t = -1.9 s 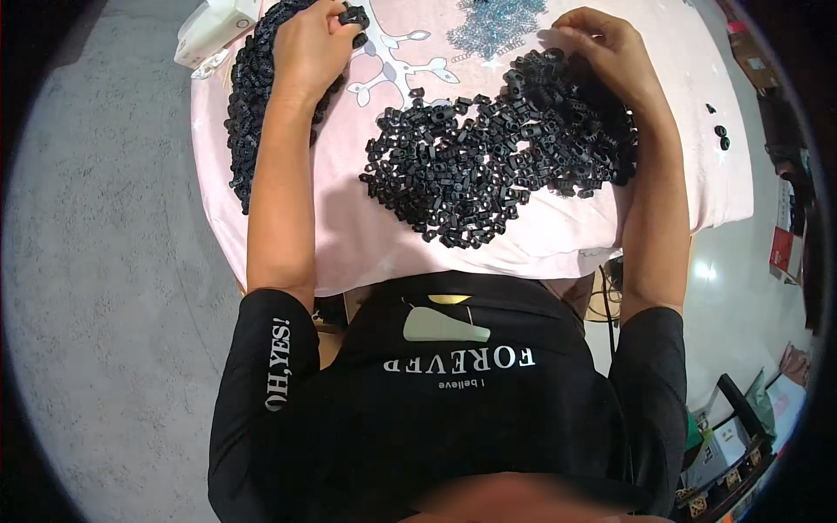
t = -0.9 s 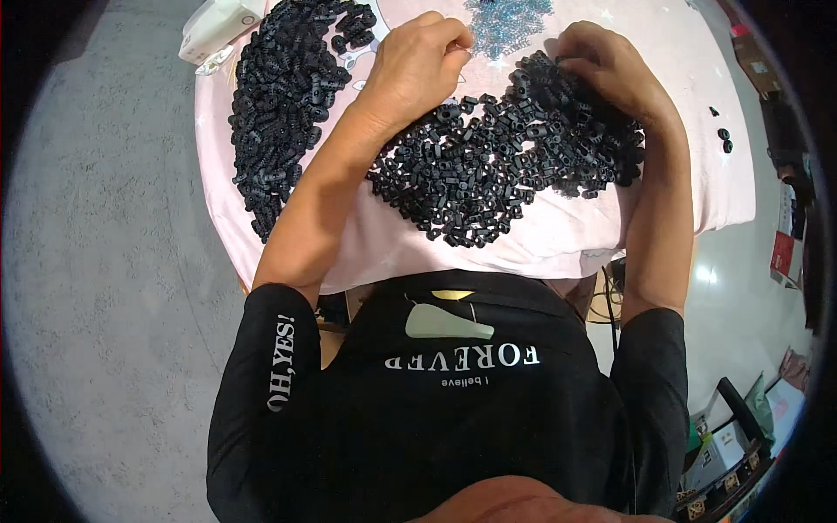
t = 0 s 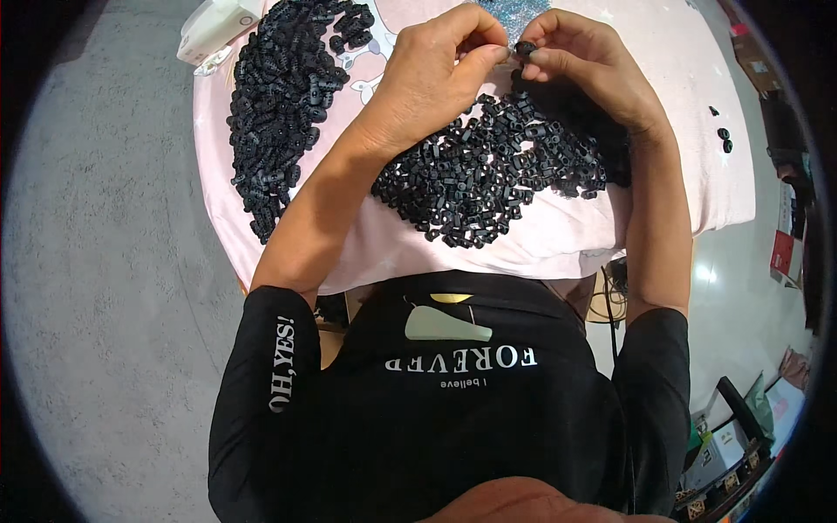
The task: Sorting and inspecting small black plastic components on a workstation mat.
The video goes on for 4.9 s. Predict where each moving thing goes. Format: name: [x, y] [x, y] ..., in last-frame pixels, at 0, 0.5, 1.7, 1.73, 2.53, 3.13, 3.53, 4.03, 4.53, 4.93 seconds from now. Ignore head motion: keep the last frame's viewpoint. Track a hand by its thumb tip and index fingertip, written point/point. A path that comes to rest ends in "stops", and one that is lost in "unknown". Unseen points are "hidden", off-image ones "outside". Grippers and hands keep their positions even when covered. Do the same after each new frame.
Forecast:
left hand: [497, 47]/[498, 44] [504, 54]/[500, 56] [485, 96]/[487, 85] [487, 95]/[490, 84] [503, 57]/[501, 54] [499, 55]/[500, 50] [501, 56]/[500, 52] [493, 55]/[492, 58] [501, 47]/[497, 50] [499, 45]/[496, 47]
right hand: [534, 57]/[526, 46] [528, 61]/[518, 50] [532, 53]/[521, 43] [532, 54]/[521, 43] [530, 52]/[517, 47] [530, 48]/[517, 44] [527, 49]/[516, 46] [523, 51]/[516, 52] [525, 51]/[511, 42] [527, 40]/[513, 26]

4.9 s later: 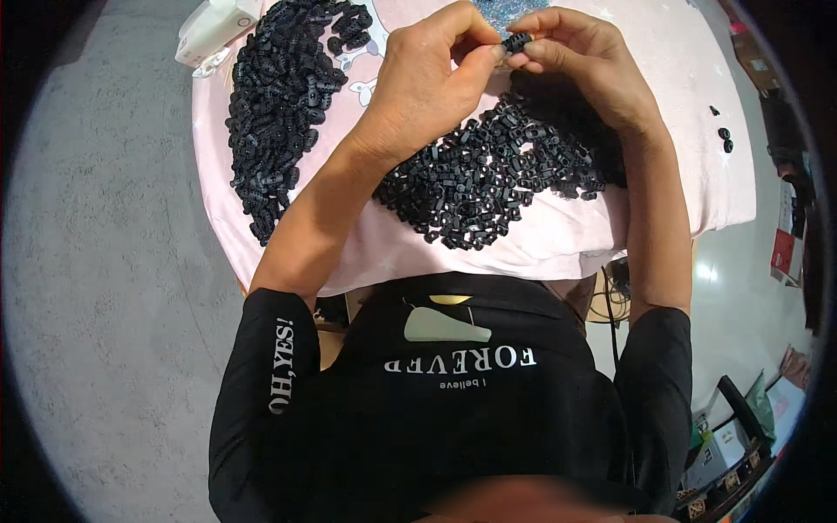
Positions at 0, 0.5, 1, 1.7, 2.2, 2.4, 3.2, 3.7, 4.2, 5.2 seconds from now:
left hand: [497, 46]/[494, 49] [499, 40]/[495, 42] [498, 45]/[496, 47] [497, 51]/[493, 53] [495, 49]/[492, 51] [495, 45]/[490, 48] [498, 51]/[496, 56] [498, 47]/[497, 50] [509, 56]/[509, 59] [517, 79]/[529, 44]
right hand: [526, 41]/[511, 26] [536, 36]/[524, 30] [530, 44]/[512, 35] [530, 46]/[511, 37] [528, 46]/[510, 36] [529, 42]/[514, 35] [536, 47]/[525, 46] [533, 39]/[519, 35] stops

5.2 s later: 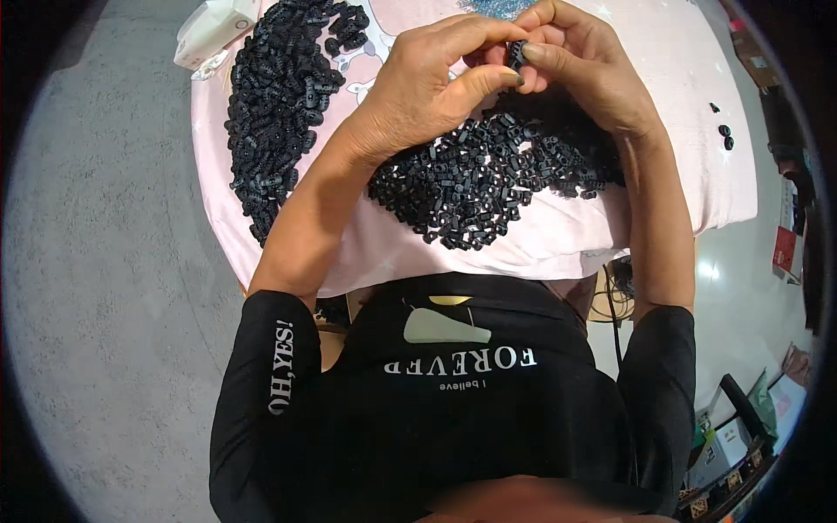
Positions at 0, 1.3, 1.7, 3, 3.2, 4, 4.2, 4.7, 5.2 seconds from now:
black ribbed plastic housing: [515, 54] [468, 21] [327, 19] hidden hidden hidden hidden hidden hidden
black ribbed plastic housing: hidden hidden hidden hidden hidden [522, 61] [529, 48] [537, 29] [539, 27]
left hand: [514, 77]/[525, 42] [468, 34]/[464, 11] [337, 27]/[323, 14] [463, 58]/[470, 52] [453, 53]/[456, 48] [461, 53]/[458, 47] [466, 58]/[462, 52] [458, 49]/[457, 46] [453, 66]/[454, 62]
right hand: [527, 43]/[518, 36] [544, 26]/[529, 15] [569, 44]/[563, 44] [554, 64]/[546, 51] [558, 57]/[547, 48] [527, 65]/[517, 59] [531, 52]/[521, 44] [545, 27]/[534, 25] [546, 30]/[537, 25]

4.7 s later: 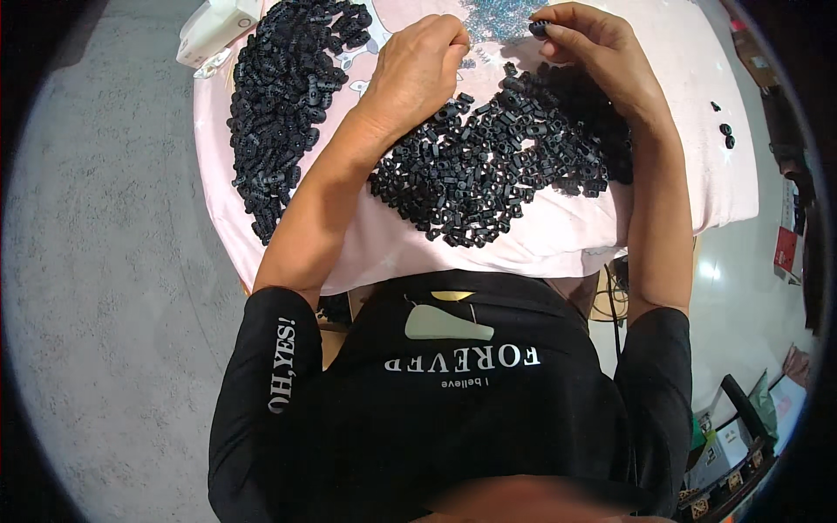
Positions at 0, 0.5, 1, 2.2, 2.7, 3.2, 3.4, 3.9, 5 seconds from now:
small metal spring: hidden hidden hidden [481, 47] [506, 48] stops
left hand: [461, 47]/[460, 44] [456, 64]/[457, 60] [453, 43]/[459, 35] [471, 46]/[482, 36] [497, 47]/[507, 36] [491, 40]/[502, 31] [490, 41]/[500, 33] [486, 40]/[491, 49] [487, 43]/[486, 41]
right hand: [547, 26]/[536, 24] [548, 29]/[539, 24] [545, 33]/[534, 26] [528, 41]/[521, 42] [513, 57]/[511, 49] [506, 50]/[513, 51] [508, 51]/[514, 48] [511, 53]/[509, 56] [516, 52]/[511, 49]

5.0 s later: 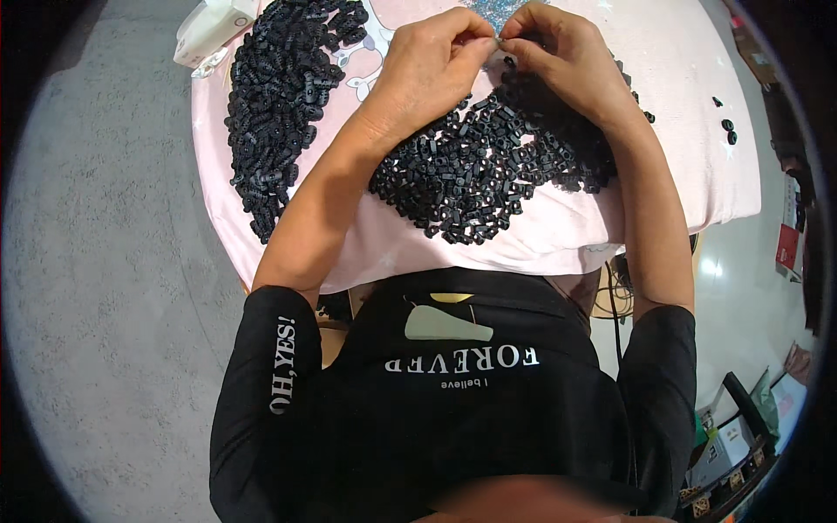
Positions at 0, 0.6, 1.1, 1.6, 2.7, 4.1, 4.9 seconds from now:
black ribbed plastic housing: hidden hidden hidden hidden hidden [537, 20] [506, 32]
left hand: [483, 37]/[482, 36] [480, 52]/[483, 47] [486, 68]/[504, 65] [504, 89]/[512, 80] [476, 63]/[479, 56] [482, 32]/[488, 27] [476, 30]/[479, 28]
right hand: [514, 47]/[508, 44] [546, 16]/[540, 14] [544, 21]/[538, 19] [540, 22]/[536, 21] [536, 28]/[528, 25] [531, 23]/[531, 15] [516, 38]/[508, 33]

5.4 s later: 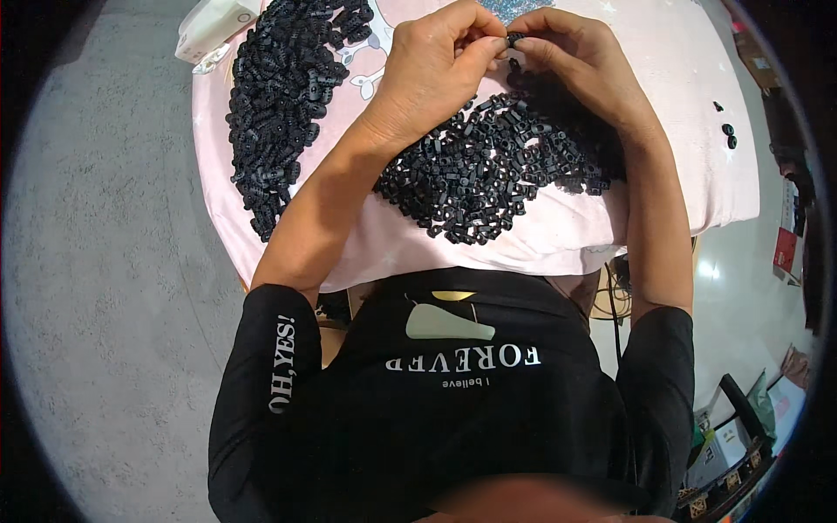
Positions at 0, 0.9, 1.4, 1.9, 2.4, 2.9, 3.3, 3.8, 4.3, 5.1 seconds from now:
small black plastic plunger: hidden [469, 95] [473, 89] [488, 57] [500, 43] [504, 40] stops
left hand: [494, 40]/[495, 37] [461, 85]/[460, 76] [466, 81]/[463, 72] [483, 62]/[480, 54] [492, 44]/[497, 40] [496, 46]/[498, 53] [498, 44]/[499, 60] [498, 44]/[495, 64] [495, 38]/[490, 60] [492, 37]/[487, 50]

